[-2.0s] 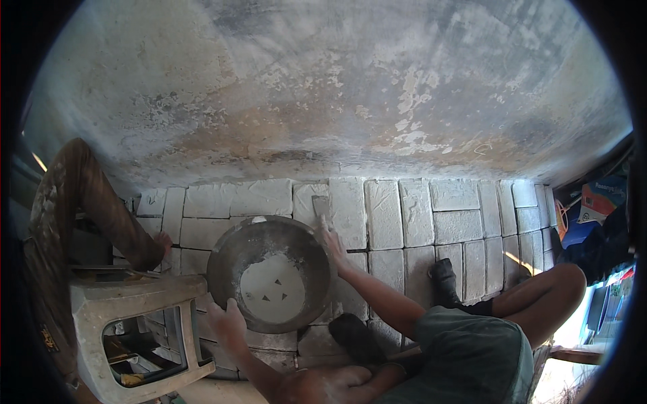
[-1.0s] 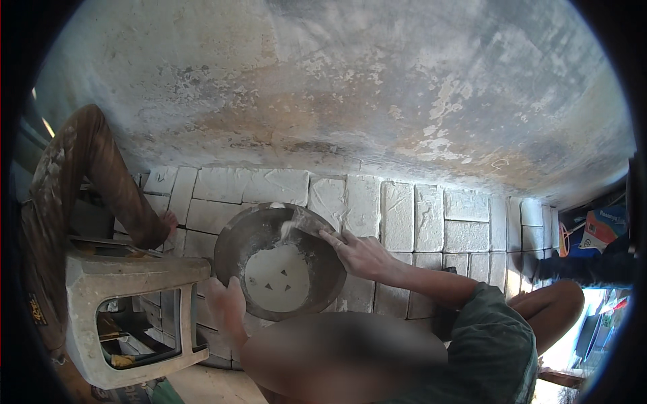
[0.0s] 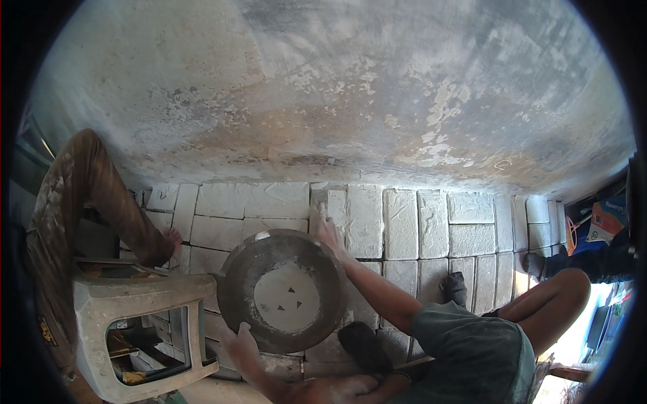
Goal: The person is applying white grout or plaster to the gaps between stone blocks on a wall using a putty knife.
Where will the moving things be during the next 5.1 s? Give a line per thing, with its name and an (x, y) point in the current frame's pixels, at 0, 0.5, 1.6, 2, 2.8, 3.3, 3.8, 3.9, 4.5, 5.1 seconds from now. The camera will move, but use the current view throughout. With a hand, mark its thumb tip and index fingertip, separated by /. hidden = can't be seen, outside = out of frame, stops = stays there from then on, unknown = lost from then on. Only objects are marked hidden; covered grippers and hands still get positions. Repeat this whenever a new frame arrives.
round dark plastic basin: (282, 291) (279, 279) (267, 320) (267, 327) stops
putty knife: (320, 204) (305, 246) (317, 187) (305, 182) (292, 257) (288, 213) (286, 211) (283, 237) (272, 176) (318, 184)
whitewashed stone block: (330, 211) (330, 211) (330, 211) (330, 211) (319, 257) (320, 256) (316, 250) (317, 252) (318, 243) (347, 219)
left hand: (246, 326)/(232, 326) (232, 303)/(219, 304) (244, 357)/(228, 350) (246, 364)/(231, 360) (250, 362)/(241, 360) (251, 362)/(243, 360) (253, 365)/(245, 363) stops
right hand: (319, 228)/(325, 204) (338, 255)/(321, 233) (324, 192)/(326, 187) (320, 192)/(324, 189) (324, 257)/(322, 247) (316, 254)/(313, 219) (312, 246)/(317, 216) (310, 250)/(313, 226) (324, 236)/(321, 192) (352, 229)/(355, 193)

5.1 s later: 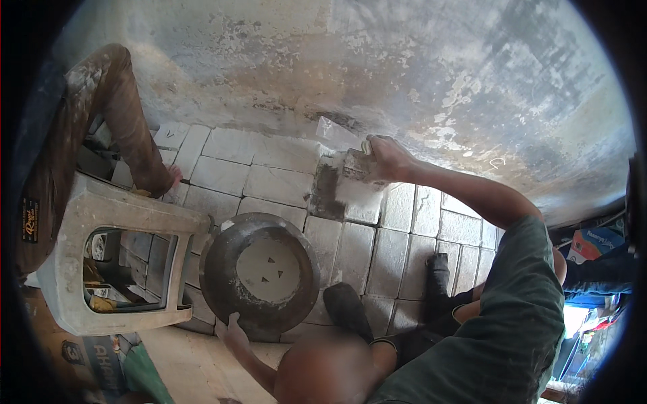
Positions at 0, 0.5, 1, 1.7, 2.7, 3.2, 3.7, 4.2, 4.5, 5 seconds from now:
round dark plastic basin: (260, 275) (260, 274) (258, 276) (259, 275) (218, 326) (246, 284) (238, 288) (236, 288) (241, 281) (243, 221)
putty knife: (343, 136) (370, 109) (356, 133) (347, 133) (345, 216) (341, 182) (331, 180) (334, 172) (333, 174) (331, 166)
whitewashed stone block: (366, 168) (384, 164) (376, 166) (365, 165) (321, 252) (331, 254) stops
left hand: (236, 316)/(224, 311) (235, 316)/(225, 313) (235, 316)/(224, 315) (236, 316)/(226, 317) (211, 368)/(211, 374) (217, 327)/(210, 332) (215, 327)/(207, 327) (210, 327)/(203, 329) (209, 317)/(199, 317) (199, 248)/(189, 247)
right hand: (365, 182)/(372, 152) (380, 165)/(390, 140) (373, 172)/(384, 150) (367, 172)/(376, 151) (344, 233)/(358, 228) (329, 200)/(342, 187) (321, 199)/(336, 184) (321, 198)/(337, 179) (325, 197)/(339, 178) (332, 199)/(337, 170)

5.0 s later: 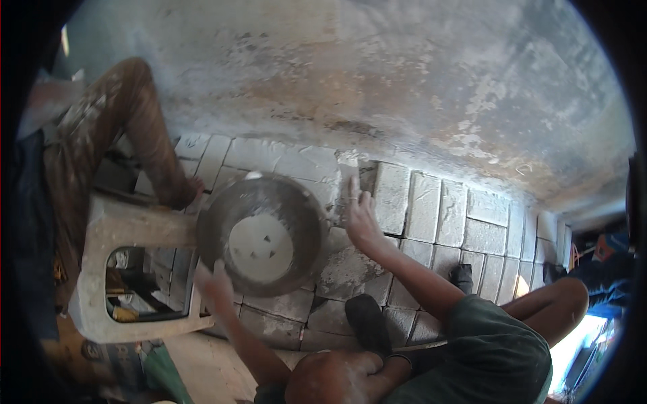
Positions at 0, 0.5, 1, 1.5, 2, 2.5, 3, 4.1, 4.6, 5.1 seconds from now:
round dark plastic basin: (262, 234) (281, 203) (278, 204) (276, 204) (275, 207) (272, 205) (281, 195) (275, 199) stops
putty knife: (350, 177) (283, 193) (365, 183) (350, 188) (351, 183) (351, 171) (308, 169) (349, 185) (348, 176) (343, 164)
left hand: (219, 262)/(209, 261) (236, 201)/(227, 205) (234, 199)/(224, 203) (228, 204)/(218, 210) (227, 206)/(217, 213) (223, 204)/(214, 210) (236, 180)/(228, 182) (226, 189)/(215, 194) (220, 194)/(210, 198) (226, 186)/(218, 190)
right hand: (352, 210)/(356, 181) (306, 215)/(300, 207) (374, 200)/(372, 195) (336, 213)/(355, 193) (341, 208)/(357, 183) (350, 203)/(357, 176) (333, 197)/(323, 170) (340, 209)/(352, 187) (340, 204)/(352, 180) (347, 203)/(350, 170)

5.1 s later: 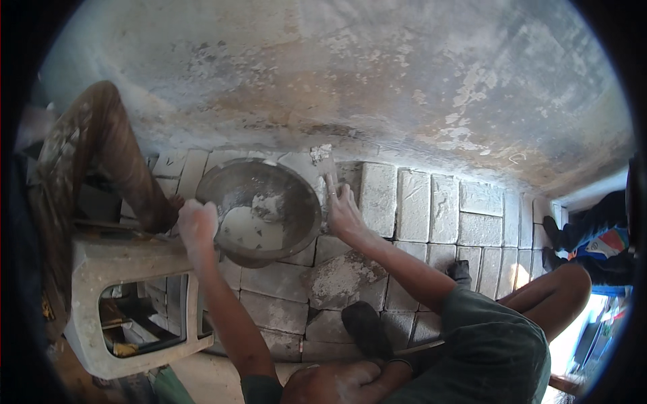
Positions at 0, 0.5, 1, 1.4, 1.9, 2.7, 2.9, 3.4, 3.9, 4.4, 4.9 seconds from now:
putty knife: (327, 168) (302, 181) (332, 218) (335, 218) (339, 228) (339, 204) (338, 214) (344, 199) (343, 194) (347, 188) (352, 190)
left hand: (206, 206)/(199, 210) (210, 202)/(205, 205) (207, 207)/(199, 211) (206, 208)/(197, 212) (202, 209)/(194, 215) (202, 213)/(193, 218) (201, 215)/(193, 220) (203, 212)/(194, 216) (198, 218)/(190, 223) stops
right hand: (335, 209)/(335, 174) (327, 207)/(317, 183) (338, 229)/(338, 227) (342, 213)/(345, 219) (336, 223)/(340, 225) (339, 201)/(344, 200) (337, 210)/(343, 210) (346, 194)/(350, 192) (344, 193)/(349, 194) (350, 186)/(352, 192) (356, 190)/(351, 195)

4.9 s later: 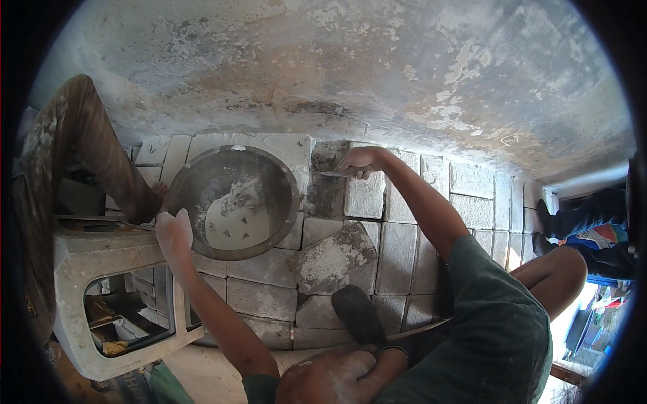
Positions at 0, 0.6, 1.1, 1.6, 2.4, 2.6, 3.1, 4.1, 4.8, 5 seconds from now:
round dark plastic basin: (235, 202) (232, 205) (232, 205) (232, 207) (226, 213) (232, 206) (229, 210) (239, 196) stops
putty knife: (335, 174) (329, 172) (325, 182) (316, 198) (318, 189) (325, 176) (321, 173) (316, 155) (331, 180) (332, 179)
left hand: (181, 212)/(170, 216) (179, 212)/(168, 215) (179, 219)/(167, 218) (179, 219)/(170, 225) (176, 226)/(166, 231) (179, 221)/(169, 226) (178, 223)/(169, 227) (184, 193)/(178, 198) stops
right hand: (339, 173)/(334, 178) (338, 171)/(330, 169) (328, 188)/(328, 189) (318, 216)/(320, 208) (313, 209)/(323, 191) (314, 197)/(326, 178) (312, 195)/(325, 175) (328, 191)/(324, 156) (330, 206)/(336, 184) (319, 207)/(335, 185)

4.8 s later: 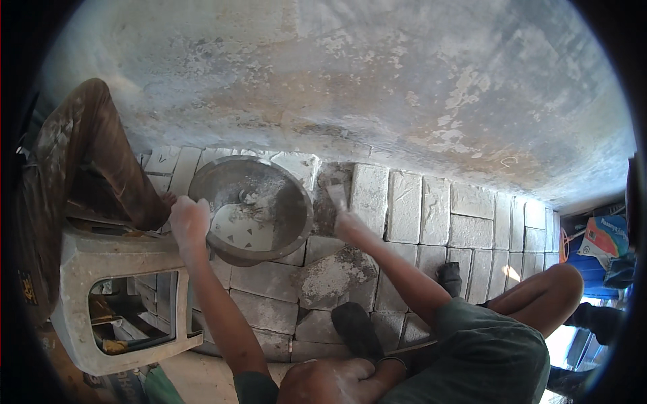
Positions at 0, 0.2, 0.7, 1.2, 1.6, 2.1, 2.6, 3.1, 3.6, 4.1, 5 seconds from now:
putty knife: (338, 198) (339, 197) (341, 190) (343, 175) (324, 172) (326, 180) (326, 194) (326, 183) (309, 166) (343, 189) (323, 185)
right hand: (336, 223)/(342, 202) (326, 224)/(341, 203) (329, 205)/(347, 187) (334, 202)/(348, 182) (334, 208)/(336, 176) (336, 208)/(333, 180) (321, 217)/(330, 198) (318, 210)/(333, 182) (325, 199)/(315, 166) (343, 217)/(348, 191) (317, 202)/(327, 182)

